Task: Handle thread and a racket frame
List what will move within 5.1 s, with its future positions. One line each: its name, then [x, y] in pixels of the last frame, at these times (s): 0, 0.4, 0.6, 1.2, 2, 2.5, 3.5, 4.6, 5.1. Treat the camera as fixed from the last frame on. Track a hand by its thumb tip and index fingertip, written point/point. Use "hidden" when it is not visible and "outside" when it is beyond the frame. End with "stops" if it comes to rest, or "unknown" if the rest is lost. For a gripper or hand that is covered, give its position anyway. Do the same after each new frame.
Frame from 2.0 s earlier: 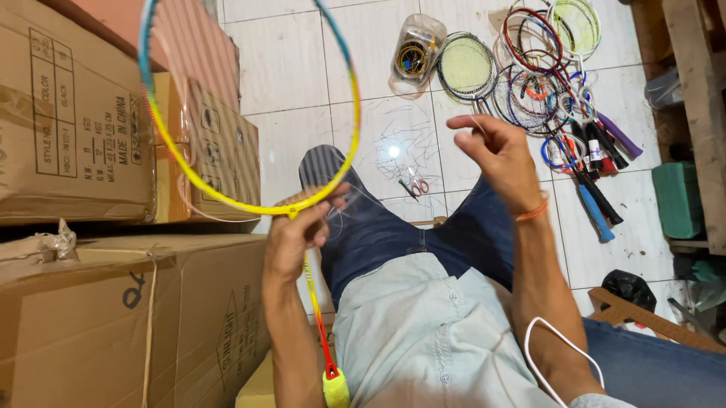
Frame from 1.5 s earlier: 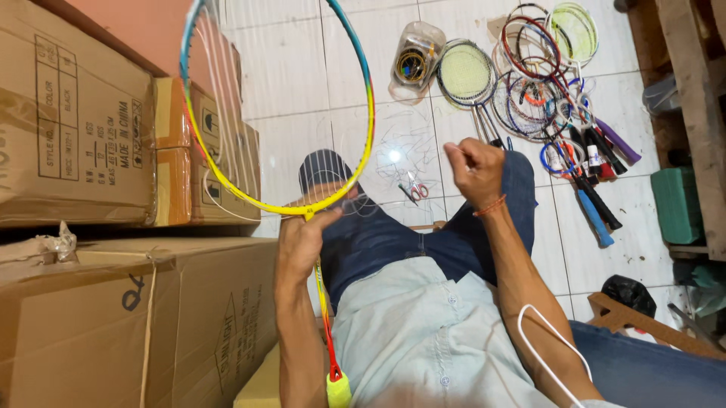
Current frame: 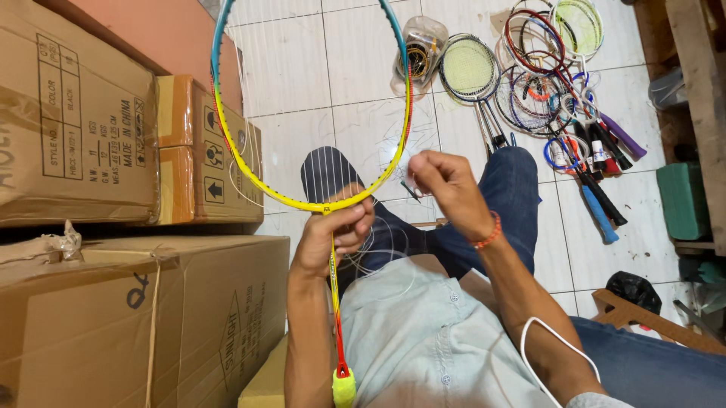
yellow and teal badminton racket: [326, 209] [298, 207] [332, 206] [339, 202] [323, 205] [269, 211] [327, 202] [280, 209] [261, 215]
white racket string: [380, 238] [342, 224] [360, 249] [377, 238] [376, 233] [342, 206] [372, 227] [354, 200] [343, 210]
left hand: [364, 208]/[369, 206] [337, 205]/[341, 204] [371, 207]/[376, 205] [376, 204]/[383, 201] [360, 210]/[370, 211] [304, 207]/[319, 209] [369, 206]/[378, 202] [323, 214]/[325, 207] [308, 212]/[307, 193]
right hand: [410, 159]/[402, 180] [446, 143]/[452, 133] [424, 138]/[419, 164] [427, 147]/[424, 167] [403, 170]/[395, 179] [440, 178]/[442, 184] [392, 183]/[382, 183] [428, 185]/[433, 190] [426, 178]/[432, 173]

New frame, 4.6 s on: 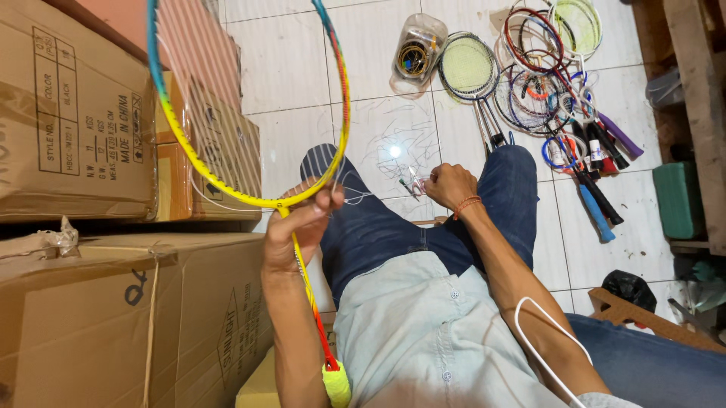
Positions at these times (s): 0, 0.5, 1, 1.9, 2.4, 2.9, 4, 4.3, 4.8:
yellow and teal badminton racket: [280, 205] [261, 210] [312, 195] [310, 197] [272, 205] [259, 209] [288, 201] [276, 203] [320, 197]
white racket string: [354, 196] [343, 206] [365, 205] [365, 206] [354, 193] [359, 188] [336, 227] [341, 168] [398, 159]
left hand: [324, 210]/[325, 202] [308, 208]/[307, 189] [359, 199]/[360, 188] [359, 197]/[357, 184] [319, 199]/[318, 187] [304, 202]/[302, 187] [326, 196]/[330, 190] [311, 190]/[317, 186] [354, 194]/[366, 189]
right hand: [428, 182]/[433, 187] [425, 175]/[431, 170] [398, 213]/[394, 198] [362, 219]/[364, 201] [423, 167]/[425, 170] [453, 159]/[454, 161] [492, 125]/[493, 147] [507, 135]/[508, 154] [396, 176]/[387, 159]

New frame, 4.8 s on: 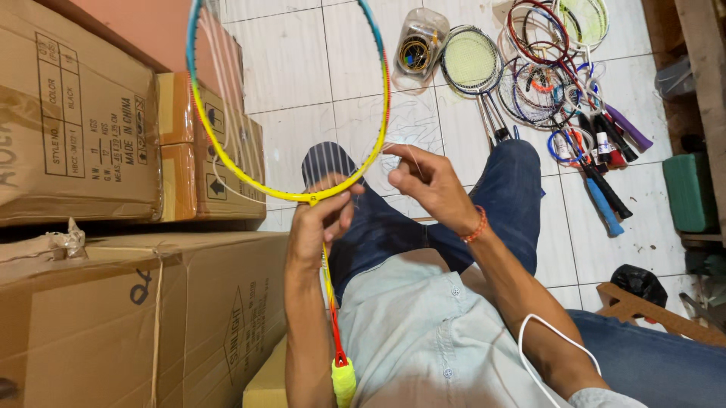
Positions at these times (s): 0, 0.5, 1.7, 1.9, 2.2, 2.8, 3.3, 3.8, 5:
yellow and teal badminton racket: [313, 198] [307, 176] [378, 188] [373, 186] [376, 185] [376, 185] [393, 182] stops
white racket string: [391, 159] [384, 209] [399, 226] [399, 225] [418, 223] [456, 208] [432, 207] [434, 196] [399, 206]
left hand: [347, 194]/[360, 189] [339, 171]/[350, 159] [398, 205]/[409, 199] [393, 206]/[401, 200] [404, 211]/[418, 215] [362, 176]/[367, 175] [424, 199]/[423, 180] [394, 193]/[405, 193] [334, 182]/[340, 184]
right hand: [389, 175]/[381, 158] [386, 240]/[391, 226] [386, 285]/[390, 265] [440, 193]/[440, 196] [415, 188]/[416, 204] [449, 180]/[447, 183] [441, 185]/[438, 192] [442, 179]/[442, 187] [436, 189]/[431, 197]

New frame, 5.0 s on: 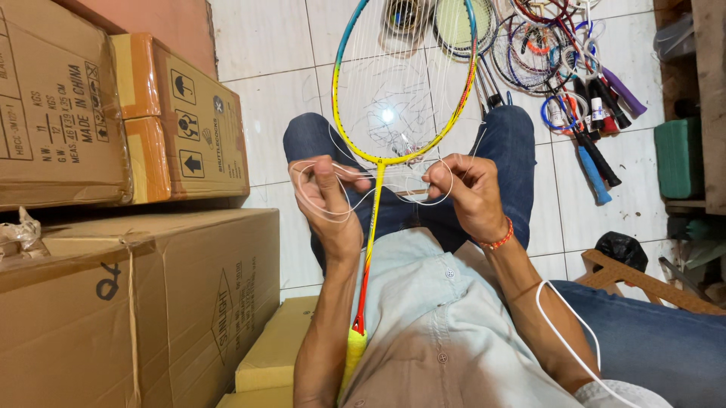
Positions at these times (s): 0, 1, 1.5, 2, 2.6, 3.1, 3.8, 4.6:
yellow and teal badminton racket: [381, 162] [382, 161] [380, 164] [380, 164] [380, 164] [380, 164] [380, 164] [337, 157]
white racket string: [391, 187] [421, 198] [423, 206] [412, 181] [372, 205] [446, 206] [350, 197] [368, 202]
left hand: [317, 163]/[325, 163] [387, 166]/[393, 164] [394, 167]/[397, 169] [388, 164]/[393, 157] [227, 218]/[250, 229] [354, 179]/[362, 142] [220, 208]/[255, 227] [337, 152]/[355, 161]
right hand: [432, 168]/[426, 176] [427, 169]/[422, 177] [423, 175]/[421, 184] [431, 165]/[428, 173] [511, 133]/[503, 133] [530, 232]/[502, 224] [568, 132]/[546, 108] [474, 159]/[471, 191]

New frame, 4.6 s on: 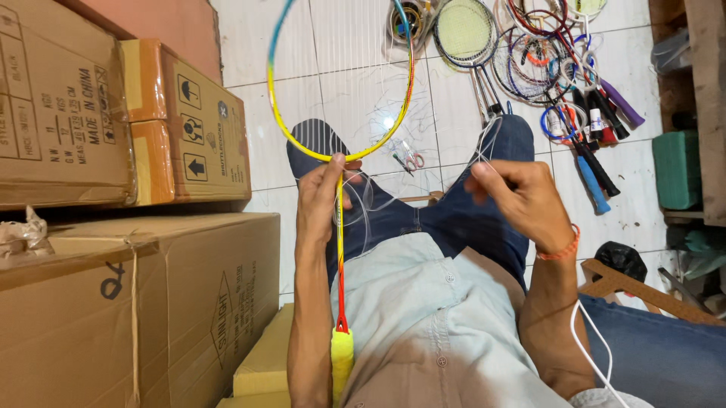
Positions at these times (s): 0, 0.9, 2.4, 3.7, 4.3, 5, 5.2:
yellow and teal badminton racket: [339, 160] [357, 172] [274, 193] [300, 180] [315, 193] stops
white racket string: [369, 204] [364, 213] [303, 231] [318, 220] [330, 247] [340, 254] [338, 249]
left hand: [339, 155]/[356, 164] [404, 185]/[407, 176] [309, 186]/[327, 175] [331, 175]/[349, 161] [352, 185]/[360, 172] [365, 182]/[374, 175] [359, 181]/[368, 176]
right hand: [473, 163]/[470, 194] [382, 225]/[394, 245] [441, 123]/[446, 105] [379, 225]/[365, 217] [408, 129]/[400, 127] [419, 123]/[402, 140] [423, 136]/[427, 180]

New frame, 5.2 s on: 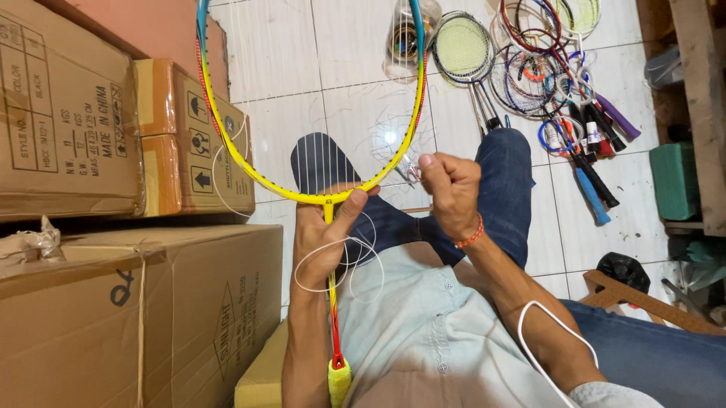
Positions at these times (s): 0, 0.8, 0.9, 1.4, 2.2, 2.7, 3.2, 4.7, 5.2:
yellow and teal badminton racket: [328, 199] [398, 190] [399, 192] [405, 188] [402, 190] [401, 193] [409, 187] [334, 210] [339, 211]
white racket string: [344, 258] [352, 255] [355, 262] [365, 241] [318, 165] [360, 237] [340, 225] [387, 233] [391, 235]
left hand: [363, 194]/[372, 189] [273, 152]/[253, 117] [321, 134]/[295, 99] [300, 128]/[288, 90] [412, 194]/[438, 174] [334, 132]/[358, 140] [414, 175]/[432, 169] [377, 218]/[383, 195] [381, 221]/[389, 201]
right hand: [424, 153]/[428, 193] [465, 152]/[459, 187] [466, 153]/[459, 188] [475, 150]/[476, 186] [469, 156]/[460, 187] [471, 156]/[464, 188] [480, 145]/[468, 180] [449, 186]/[442, 186] [447, 187]/[439, 188]

